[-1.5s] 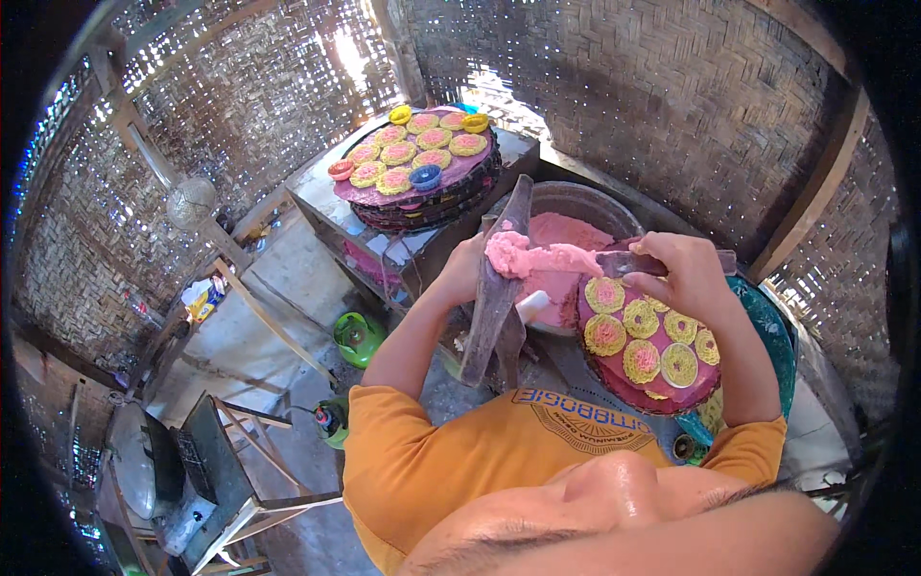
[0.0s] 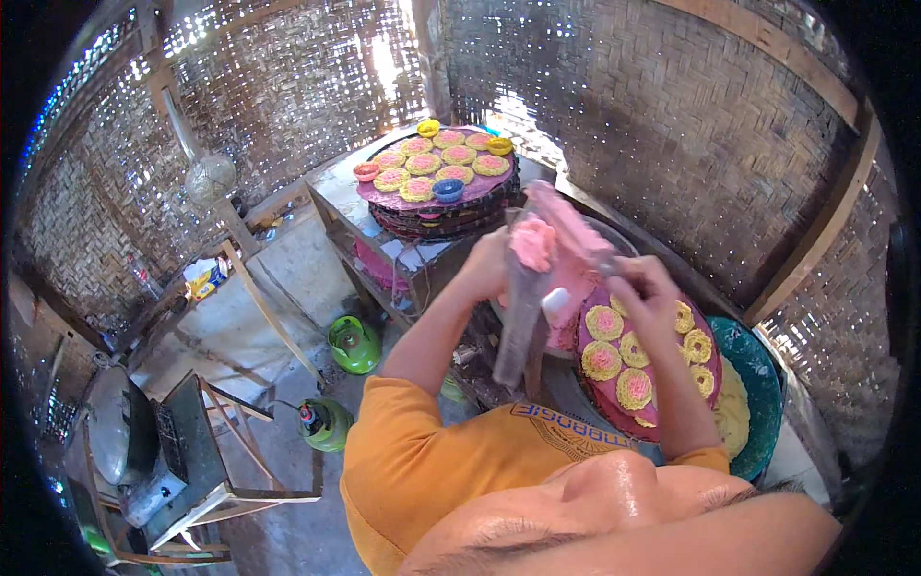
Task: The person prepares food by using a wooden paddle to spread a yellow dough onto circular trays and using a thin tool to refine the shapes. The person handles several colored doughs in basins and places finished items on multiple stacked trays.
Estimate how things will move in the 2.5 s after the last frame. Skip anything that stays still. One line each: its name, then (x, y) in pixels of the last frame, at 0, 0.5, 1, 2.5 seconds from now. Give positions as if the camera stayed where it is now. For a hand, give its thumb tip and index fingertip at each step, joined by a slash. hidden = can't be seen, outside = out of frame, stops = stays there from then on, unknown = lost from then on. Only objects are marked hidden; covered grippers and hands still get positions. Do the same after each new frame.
wooden dough press: (527, 295) (518, 288) (501, 284) (646, 353)
flat wooden spatula: (587, 248) (573, 262) (564, 269) (537, 294)
left hand: (527, 269)/(529, 246) (527, 261)/(527, 244) (507, 254)/(514, 244) (608, 402)/(637, 362)
right hand: (614, 283)/(620, 269) (588, 281)/(600, 264) (574, 286)/(585, 271) (650, 438)/(695, 377)

